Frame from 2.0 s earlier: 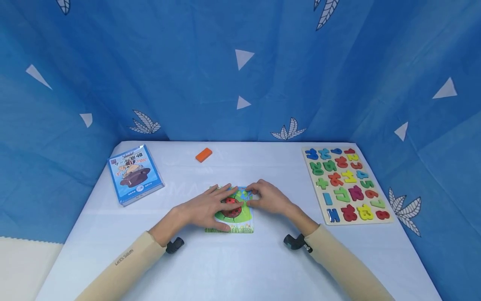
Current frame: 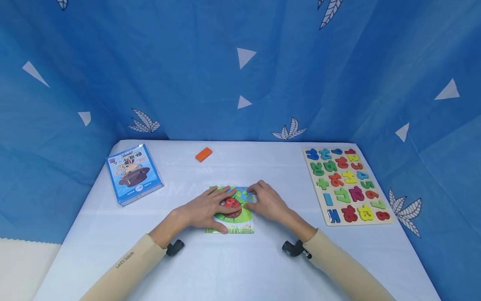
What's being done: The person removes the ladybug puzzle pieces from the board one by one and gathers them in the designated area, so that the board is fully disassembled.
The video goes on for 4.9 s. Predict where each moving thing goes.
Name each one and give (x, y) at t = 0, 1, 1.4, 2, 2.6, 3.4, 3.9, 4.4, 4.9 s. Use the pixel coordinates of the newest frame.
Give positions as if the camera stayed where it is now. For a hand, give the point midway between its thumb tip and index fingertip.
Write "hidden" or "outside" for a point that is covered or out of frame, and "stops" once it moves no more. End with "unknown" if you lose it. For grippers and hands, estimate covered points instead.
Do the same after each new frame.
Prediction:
blue and green corner puzzle piece: (244, 196) (243, 196) (243, 195) (244, 195) (245, 195) (274, 191) (288, 188) (293, 192) (297, 193)
right hand: (245, 200) (247, 192) (248, 192) (245, 192) (247, 190) (276, 186) (291, 184) (297, 187) (299, 187)

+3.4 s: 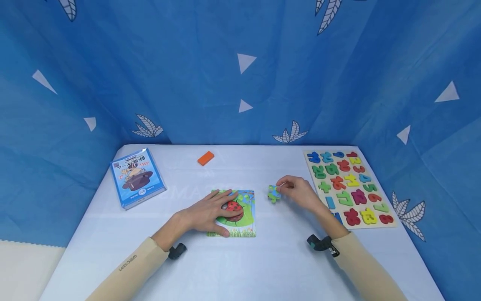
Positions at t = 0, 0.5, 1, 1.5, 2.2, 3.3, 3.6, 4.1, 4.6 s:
blue and green corner puzzle piece: (274, 193) (289, 191) (294, 195) (298, 195) stops
right hand: (277, 189) (293, 187) (298, 190) (301, 190) (301, 191) (262, 200) (246, 206) (240, 205) (240, 203)

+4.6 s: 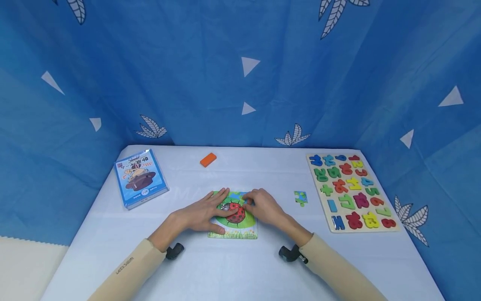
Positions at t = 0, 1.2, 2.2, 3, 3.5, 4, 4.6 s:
blue, green and red edge puzzle piece: (235, 199) (234, 198) (242, 196) (267, 189) (275, 190) (282, 193) (285, 195)
right hand: (242, 205) (238, 199) (247, 197) (272, 187) (280, 187) (286, 189) (289, 192)

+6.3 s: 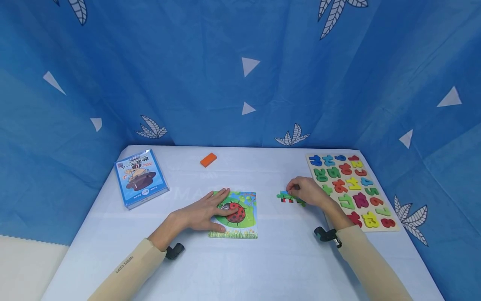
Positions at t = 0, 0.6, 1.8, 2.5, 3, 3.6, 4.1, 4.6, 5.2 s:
right hand: (289, 193) (288, 193) (268, 196) (231, 206) (228, 207) (227, 208) (226, 201) (223, 198) (222, 198)

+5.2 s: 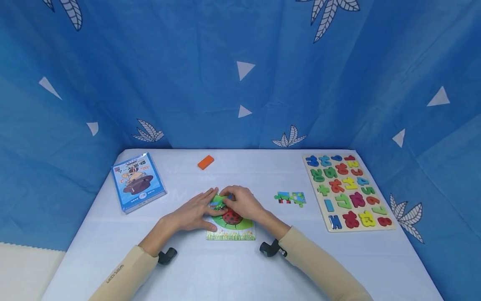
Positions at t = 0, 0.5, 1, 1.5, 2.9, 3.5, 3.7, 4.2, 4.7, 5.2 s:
green corner puzzle piece with ladybug eyes: (218, 202) (217, 202) (235, 193) (249, 192) (268, 196) stops
right hand: (219, 200) (218, 199) (235, 189) (249, 187) (268, 193) stops

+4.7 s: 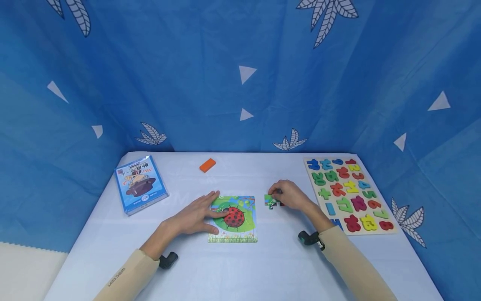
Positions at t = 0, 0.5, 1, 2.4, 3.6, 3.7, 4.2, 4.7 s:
right hand: (271, 197) (271, 196) (270, 195) (249, 219) stops

